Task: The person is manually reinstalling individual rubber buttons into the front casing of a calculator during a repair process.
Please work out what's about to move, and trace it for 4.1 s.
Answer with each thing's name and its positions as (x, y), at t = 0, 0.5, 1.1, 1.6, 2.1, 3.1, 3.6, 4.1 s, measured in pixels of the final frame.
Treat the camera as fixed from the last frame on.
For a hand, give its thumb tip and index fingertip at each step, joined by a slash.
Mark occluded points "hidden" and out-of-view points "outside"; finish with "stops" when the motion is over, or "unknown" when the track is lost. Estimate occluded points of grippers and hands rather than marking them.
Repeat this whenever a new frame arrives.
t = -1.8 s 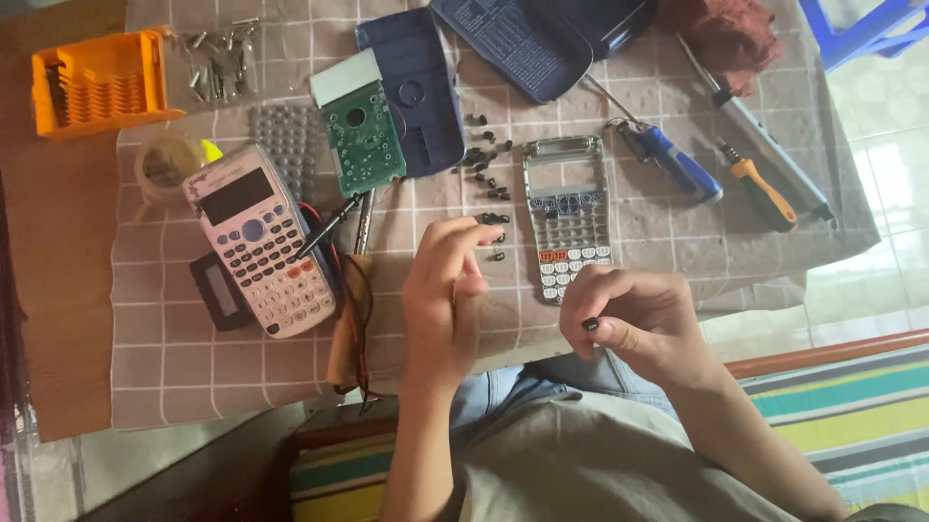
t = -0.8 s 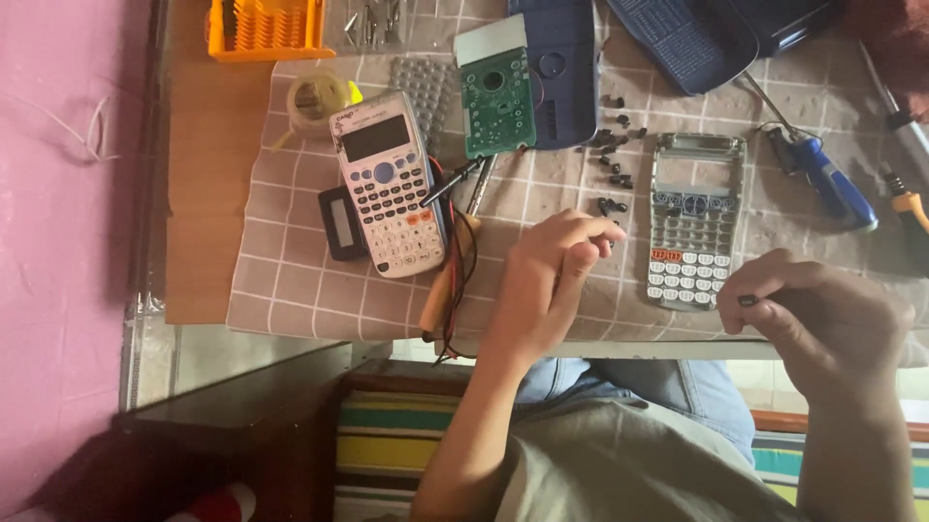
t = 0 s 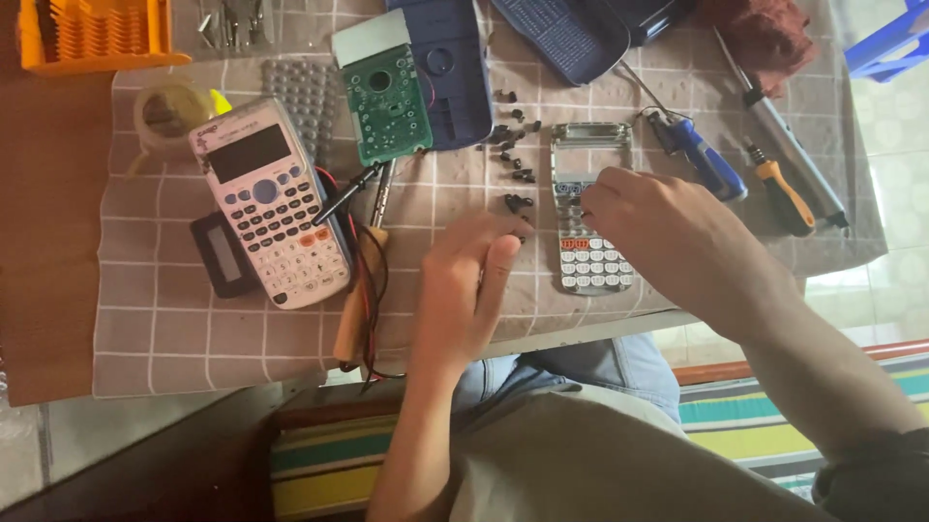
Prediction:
small black calculator button: (527, 203) (527, 203) (527, 203) (524, 211) (567, 220) (642, 278) (623, 226) (576, 219)
left hand: (509, 237)/(528, 235) (514, 235)/(529, 237) (489, 218)/(498, 205) (513, 223)/(515, 194) (528, 237)/(525, 212) (541, 251)/(537, 242) (543, 249)/(537, 242) (536, 247)/(533, 235)
right hand: (632, 218)/(614, 236) (597, 226)/(607, 237) (597, 214)/(586, 208) (532, 213)/(533, 202) (576, 222)/(575, 220) (648, 298)/(648, 275) (637, 230)/(626, 227) (587, 225)/(578, 224)

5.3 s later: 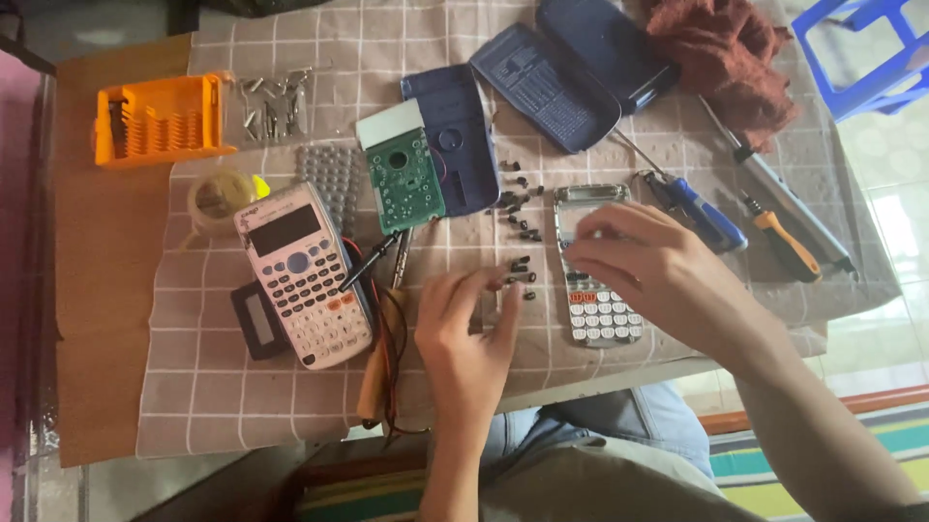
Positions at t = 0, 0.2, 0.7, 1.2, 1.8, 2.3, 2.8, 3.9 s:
small black calculator button: hidden hidden hidden hidden hidden (524, 291) (521, 277) (624, 294)
left hand: (517, 285)/(506, 275) (514, 297)/(511, 277) (512, 290)/(512, 266) (519, 289)/(515, 267) (516, 282)/(517, 278) (489, 295)/(510, 280) (492, 270)/(495, 249) (579, 298)/(571, 289)
right hand: (578, 268)/(565, 267) (544, 268)/(531, 262) (572, 274)/(529, 282) (559, 278)/(528, 261) (554, 278)/(554, 277) (534, 289)/(531, 285) (529, 283)/(527, 275) (638, 307)/(644, 298)

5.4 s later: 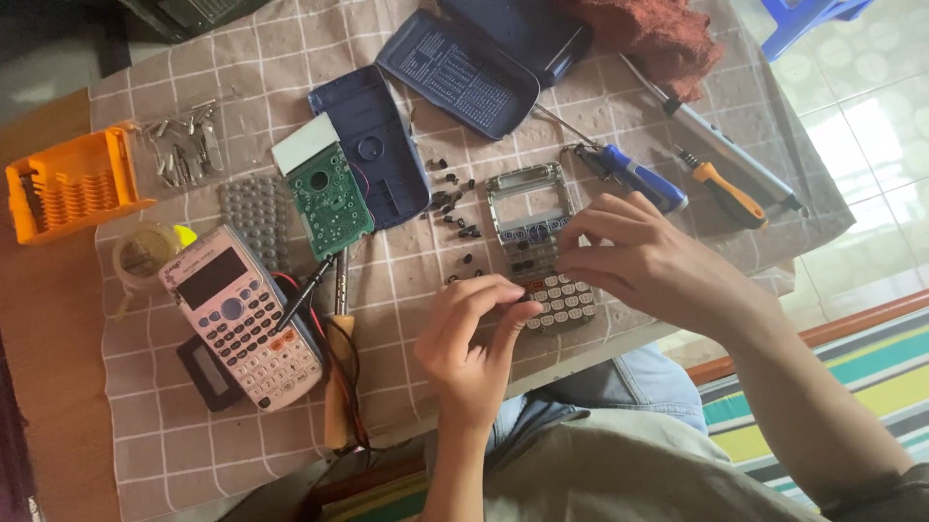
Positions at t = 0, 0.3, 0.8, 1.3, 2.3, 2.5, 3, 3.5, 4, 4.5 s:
small black calculator button: (527, 297) (528, 295) (530, 300) (529, 301) (530, 309) (537, 321) (556, 323) (564, 269) (546, 257) (536, 259)
left hand: (537, 301)/(519, 292) (539, 303)/(520, 294) (539, 306)/(521, 295) (539, 309)/(522, 297) (545, 315)/(527, 306) (555, 329)/(535, 315) (554, 330)/(538, 315) (531, 315)/(528, 315) (518, 309)/(515, 308) (515, 310)/(514, 311)
right hand: (565, 282)/(560, 268) (562, 282)/(566, 273) (558, 289)/(558, 273) (563, 292)/(559, 273) (566, 298)/(556, 283) (557, 321)/(541, 308) (564, 324)/(556, 313) (570, 285)/(559, 271) (562, 275)/(550, 266) (571, 277)/(547, 269)

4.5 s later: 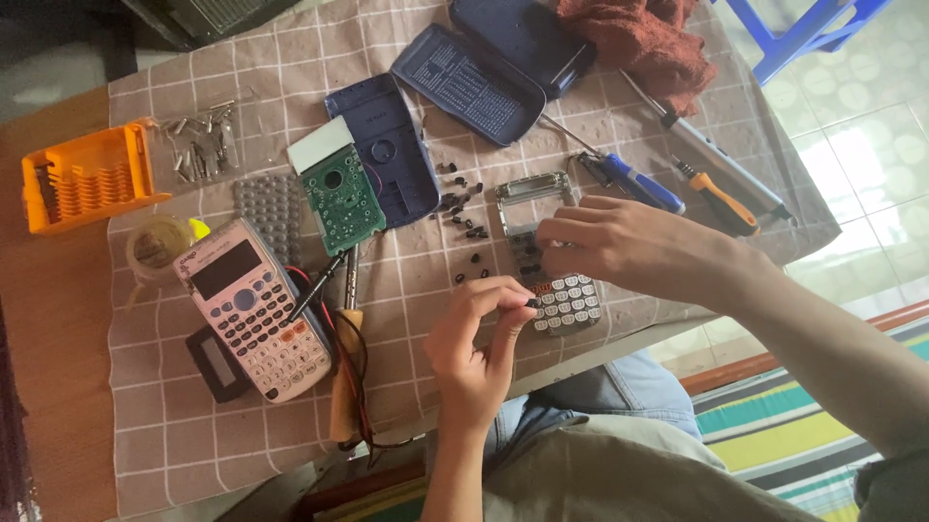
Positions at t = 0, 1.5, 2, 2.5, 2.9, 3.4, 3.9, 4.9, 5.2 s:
small black calculator button: (533, 303) (531, 302) (531, 305) (563, 284) (555, 276) (554, 274) (554, 274) hidden hidden
small black calculator button: hidden hidden hidden hidden hidden hidden hidden (535, 300) (556, 318)
left hand: (525, 301)/(524, 302) (523, 301)/(522, 301) (523, 300)/(520, 301) (553, 309)/(544, 296) (534, 295)/(524, 287) (529, 294)/(524, 286) (484, 288)/(482, 287) (506, 309)/(506, 302) (527, 324)/(527, 320)
right hand: (575, 277)/(552, 268) (570, 274)/(556, 274) (539, 308)/(531, 304) (570, 294)/(562, 287) (568, 271)/(565, 270) (573, 282)/(567, 274) (578, 274)/(567, 262) (538, 301)/(528, 283) (558, 326)/(542, 303)

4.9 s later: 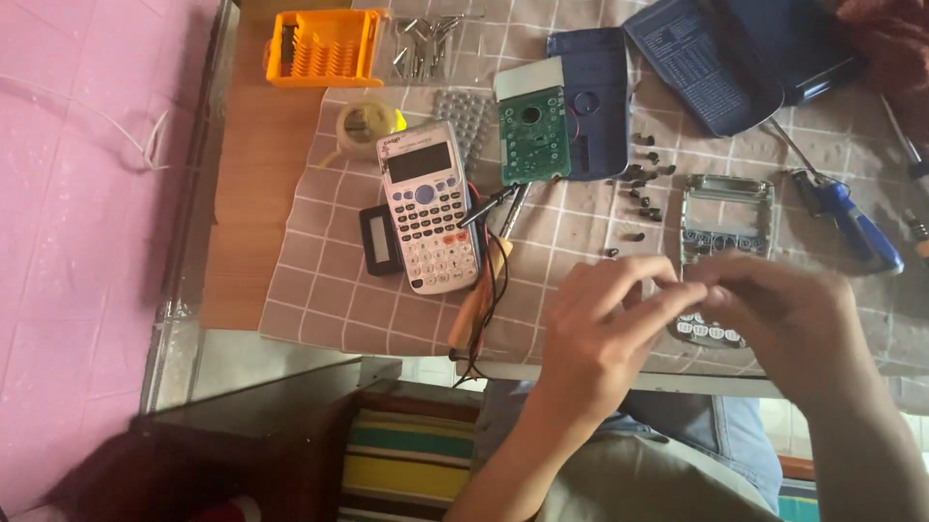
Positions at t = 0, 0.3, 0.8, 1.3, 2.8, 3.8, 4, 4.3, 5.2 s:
small black calculator button: (707, 294) (729, 318) (735, 347) (733, 343) (727, 342) (755, 327) (761, 323) (757, 322) (732, 312)
left hand: (683, 289)/(696, 280) (699, 312)/(720, 304) (727, 340)/(730, 329) (698, 316)/(734, 323) (710, 339)/(717, 332) (636, 282)/(632, 249) (549, 254)/(545, 222) (535, 249)/(526, 231) (707, 314)/(712, 295)
right hand: (697, 299)/(691, 279) (717, 329)/(703, 302) (735, 346)/(724, 337) (732, 357)/(716, 345) (728, 354)/(728, 330) (753, 338)/(742, 327) (757, 334)/(744, 327) (754, 334)/(745, 329) (726, 331)/(739, 312)

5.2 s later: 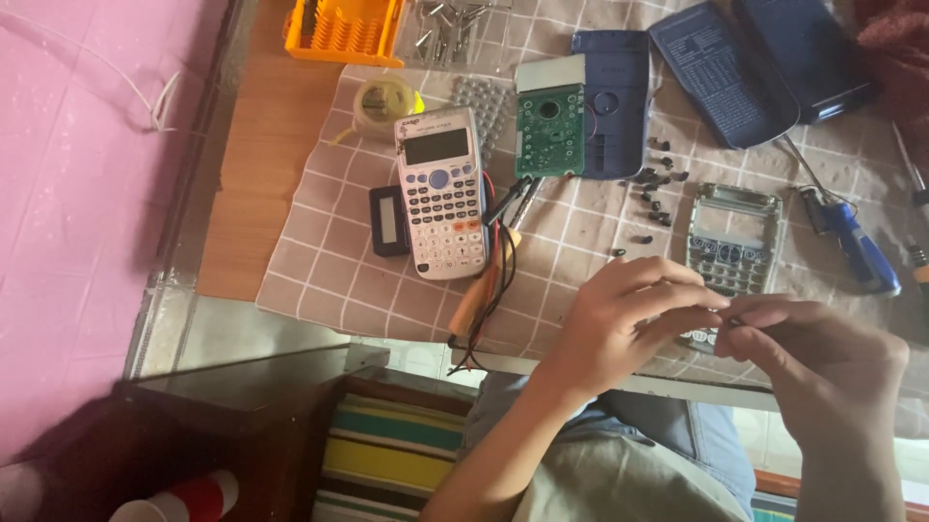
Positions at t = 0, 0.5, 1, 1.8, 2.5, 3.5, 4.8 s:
small black calculator button: (733, 320) (783, 304) (756, 318) (714, 284) (702, 275) hidden hidden
small black calculator button: (618, 252) (618, 252) (618, 252) (618, 252) hidden (627, 257) (700, 324)
left hand: (711, 319)/(719, 300) (698, 297)/(694, 285) (708, 301)/(708, 289) (707, 295)/(710, 286) (666, 254)/(664, 245) (630, 275)/(632, 237) (696, 321)/(700, 308)
right hand: (725, 339)/(739, 321) (783, 310)/(783, 306) (765, 327)/(767, 316) (725, 284)/(715, 285) (730, 283)/(707, 286) (638, 268)/(633, 249) (704, 336)/(721, 300)

